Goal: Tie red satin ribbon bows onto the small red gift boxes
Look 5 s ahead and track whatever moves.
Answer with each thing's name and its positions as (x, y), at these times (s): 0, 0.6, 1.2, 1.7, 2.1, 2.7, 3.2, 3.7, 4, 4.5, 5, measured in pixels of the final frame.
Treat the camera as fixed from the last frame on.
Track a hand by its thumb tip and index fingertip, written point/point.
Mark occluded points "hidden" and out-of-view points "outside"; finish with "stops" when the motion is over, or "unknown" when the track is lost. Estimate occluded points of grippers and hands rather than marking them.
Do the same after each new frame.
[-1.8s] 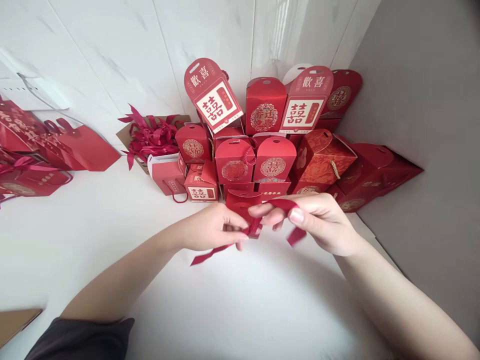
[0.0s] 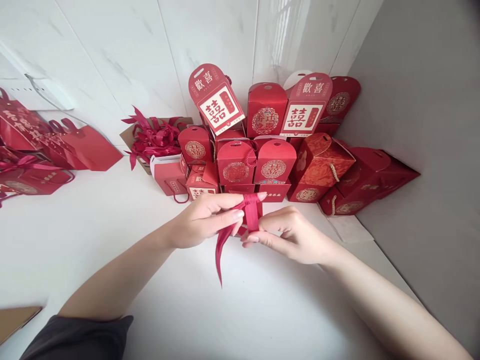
red satin ribbon: (249, 212) (260, 227) (262, 233) (245, 154) (249, 218) (256, 231) (249, 230) (249, 219) (252, 215) (251, 219) (276, 227)
left hand: (243, 214)/(250, 226) (252, 242)/(238, 262) (255, 258)/(250, 276) (215, 194)/(237, 178) (241, 213)/(249, 226) (236, 236)/(236, 245) (237, 233)/(247, 228) (240, 229)/(234, 235) (232, 224)/(226, 234) (219, 225)/(219, 233) (247, 244)/(242, 249)
right hand: (253, 241)/(248, 248) (266, 217)/(261, 228) (261, 230)/(256, 223) (307, 190)/(296, 197) (303, 202)/(287, 199) (291, 234)/(278, 223) (307, 199)/(290, 194) (265, 228)/(271, 227) (309, 210)/(307, 209) (352, 221)/(343, 215) (292, 223)/(274, 204)

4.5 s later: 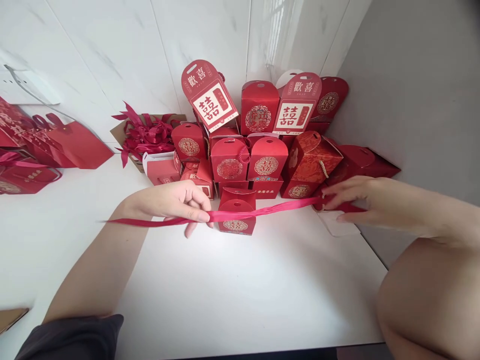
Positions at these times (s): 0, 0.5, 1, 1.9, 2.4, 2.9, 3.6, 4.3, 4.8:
red satin ribbon: (244, 214) (267, 221) (286, 251) (295, 241) (296, 241) (292, 242) (279, 233) (276, 240) (276, 225)
small red gift box with gold emblem: (237, 213) (237, 213) (237, 213) (250, 223) (251, 224) (250, 225) (250, 228) stops
left hand: (212, 220)/(212, 228) (240, 238)/(235, 244) (248, 234)/(242, 237) (229, 201)/(240, 203) (250, 216)/(251, 209) (249, 210)/(249, 214) (240, 218)/(240, 203) (238, 217)/(240, 201) (230, 198)/(223, 210)
right hand: (339, 215)/(331, 209) (282, 217)/(266, 199) (258, 239)/(263, 243) (267, 202)/(274, 210) (263, 204)/(274, 212) (259, 196)/(255, 196) (257, 202)/(258, 194) (252, 211)/(248, 204) (262, 198)/(260, 196)

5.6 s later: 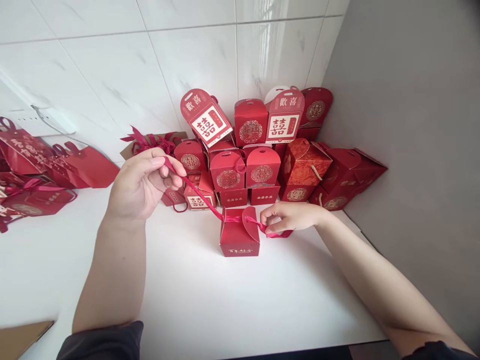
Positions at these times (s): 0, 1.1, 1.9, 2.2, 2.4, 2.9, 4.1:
red satin ribbon: (231, 218) (254, 179) (260, 184) (253, 181) (254, 183) (254, 183) (247, 188)
small red gift box with gold emblem: (240, 233) (246, 211) (242, 214) (244, 217) stops
left hand: (165, 159)/(165, 175) (221, 142)/(222, 140) (246, 131)/(239, 137) (275, 151)/(268, 155) (276, 150)/(269, 154) (266, 138)/(270, 147) (264, 145)/(261, 163)
right hand: (269, 233)/(268, 232) (273, 158)/(279, 142) (270, 159)/(273, 166) (262, 169)/(266, 173) (260, 171)/(263, 178) (265, 166)/(268, 177) (253, 180)/(260, 188)

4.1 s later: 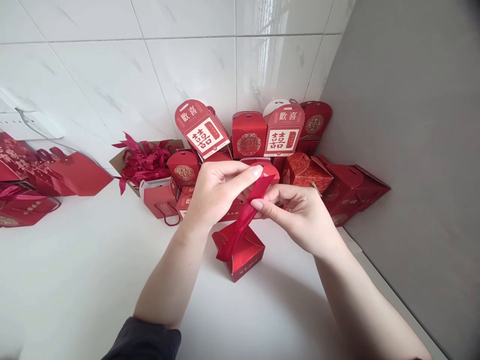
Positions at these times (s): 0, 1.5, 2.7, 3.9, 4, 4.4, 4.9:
red satin ribbon: (246, 215) (248, 202) (260, 213) (272, 196) stops
small red gift box with gold emblem: (239, 251) (243, 253) (251, 255) stops
left hand: (266, 169)/(261, 188) (250, 261)/(254, 228) (241, 250)/(255, 231) (249, 244)/(251, 244) (247, 245)/(251, 244) (247, 249)/(244, 245) (237, 248)/(242, 254)
right hand: (252, 207)/(260, 214) (247, 170)/(260, 181) (259, 191)/(267, 201) (287, 164)/(294, 180) (290, 163)/(297, 181) (284, 165)/(288, 181) (279, 169)/(283, 185)

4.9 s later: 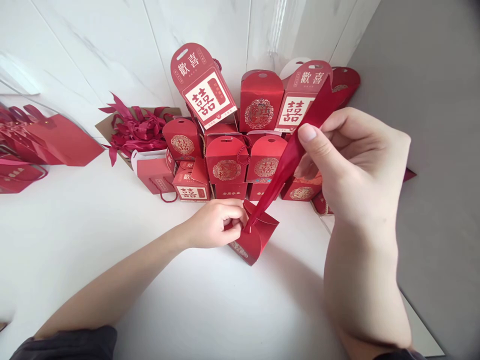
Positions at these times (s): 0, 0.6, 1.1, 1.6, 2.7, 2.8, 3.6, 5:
red satin ribbon: (288, 166) (291, 164) (295, 169) (270, 191) (278, 191) (282, 186) (273, 174) (260, 192)
small red gift box with gold emblem: (253, 234) (252, 235) (255, 237) hidden (256, 235) (256, 235) (248, 243) hidden
left hand: (236, 227)/(242, 233) (248, 229)/(248, 221) (261, 244)/(266, 216) unknown
right hand: (305, 129)/(308, 150) (314, 124)/(321, 148) (325, 133)/(321, 160) (276, 175)/(289, 196) (288, 161)/(304, 191) (294, 157)/(310, 186) (291, 137)/(298, 165) (277, 174)/(276, 194)

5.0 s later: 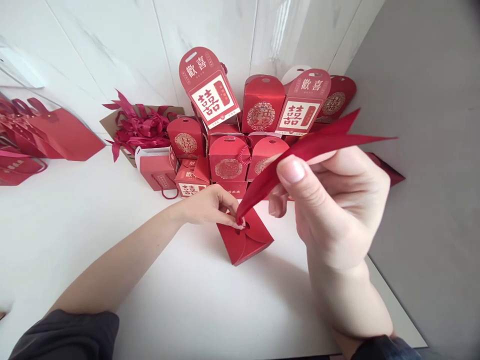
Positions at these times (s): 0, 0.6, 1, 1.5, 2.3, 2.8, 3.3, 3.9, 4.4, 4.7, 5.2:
red satin ribbon: (266, 180) (275, 173) (278, 174) (244, 180) (241, 199) (239, 201) (258, 197) (252, 211) (250, 212) (251, 221) (248, 226)
right hand: (282, 163)/(279, 183) (296, 138)/(304, 168) (302, 129)/(316, 162) (262, 167)/(268, 171) (256, 199)/(253, 202) (247, 213)/(248, 213) (266, 213)/(259, 222) (247, 199)/(260, 213) (249, 199)/(260, 210) (264, 225)/(272, 230) (261, 246)/(270, 255)

